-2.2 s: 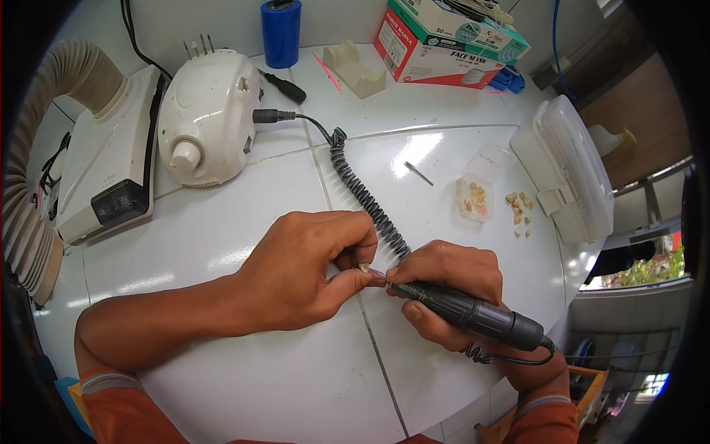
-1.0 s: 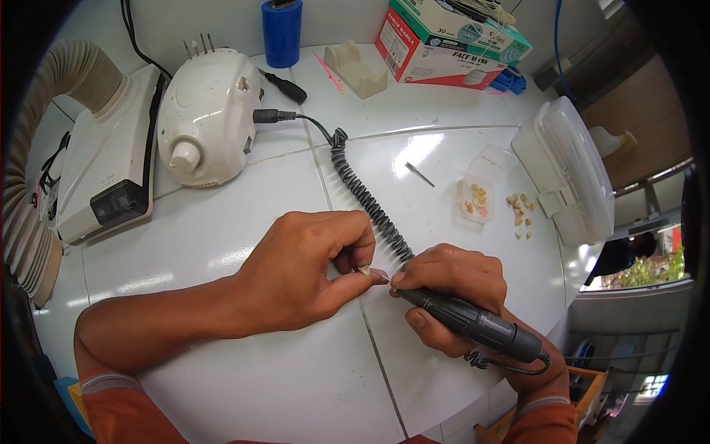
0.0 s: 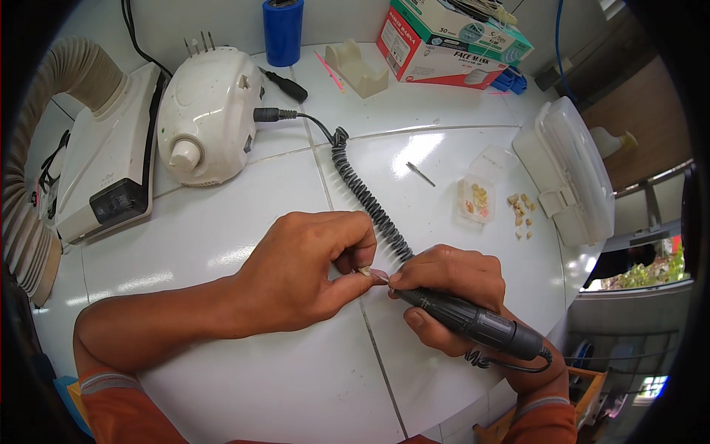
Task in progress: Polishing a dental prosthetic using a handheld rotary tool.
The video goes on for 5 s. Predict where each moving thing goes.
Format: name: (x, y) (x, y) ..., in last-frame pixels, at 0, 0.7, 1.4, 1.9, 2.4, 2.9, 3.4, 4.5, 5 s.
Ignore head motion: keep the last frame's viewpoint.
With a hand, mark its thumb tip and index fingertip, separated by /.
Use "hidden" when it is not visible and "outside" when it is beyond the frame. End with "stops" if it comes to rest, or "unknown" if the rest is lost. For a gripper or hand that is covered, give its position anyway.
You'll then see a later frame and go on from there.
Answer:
black corded rotary handpiece: (470, 320) (490, 297) (493, 291) (493, 288) (497, 279) stops
small ivory dental prosthetic tooth: (365, 271) (370, 263) (372, 251) (376, 248) (382, 258) (383, 256) (386, 259) stops
left hand: (369, 278)/(353, 262) (377, 277)/(368, 257) (365, 263)/(370, 244) (369, 259)/(374, 240) (369, 260)/(373, 252) (370, 260)/(374, 250) (369, 263)/(378, 251) (370, 266)/(378, 259) (368, 265)/(376, 259)
right hand: (409, 310)/(399, 282) (432, 295)/(421, 259) (435, 286)/(422, 255) (438, 288)/(422, 255) (443, 281)/(421, 251) (447, 277)/(420, 248) (448, 275)/(422, 251) (444, 282)/(419, 255) (443, 282)/(419, 255)

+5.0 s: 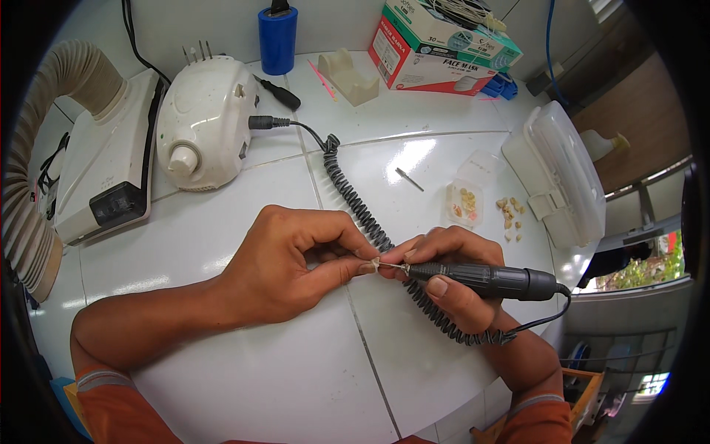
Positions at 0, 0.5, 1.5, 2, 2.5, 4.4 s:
right hand: (431, 282)/(407, 257) (436, 278)/(412, 250) (422, 294)/(402, 263) stops

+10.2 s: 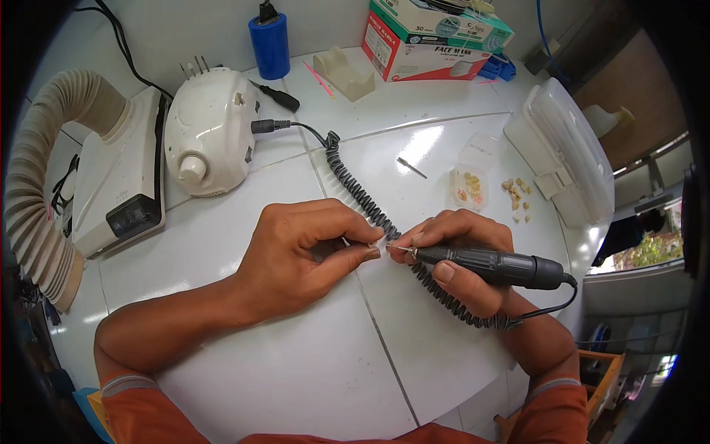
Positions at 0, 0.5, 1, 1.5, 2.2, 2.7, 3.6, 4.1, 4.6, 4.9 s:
black corded rotary handpiece: (489, 264) (496, 216) (495, 217) (496, 239) (485, 265) stops
small ivory dental prosthetic tooth: (374, 245) hidden hidden hidden (365, 234) (370, 245) (375, 256) stops
left hand: (362, 254)/(371, 238) (340, 240)/(370, 223) (329, 229)/(358, 225) (353, 231)/(361, 216) (362, 246)/(365, 230) (364, 257)/(360, 243) (371, 266)/(362, 255) stops
right hand: (438, 266)/(415, 239) (453, 207)/(427, 188) (450, 210)/(427, 196) (446, 236)/(421, 209) (432, 268)/(411, 238) (429, 279)/(413, 250) stops

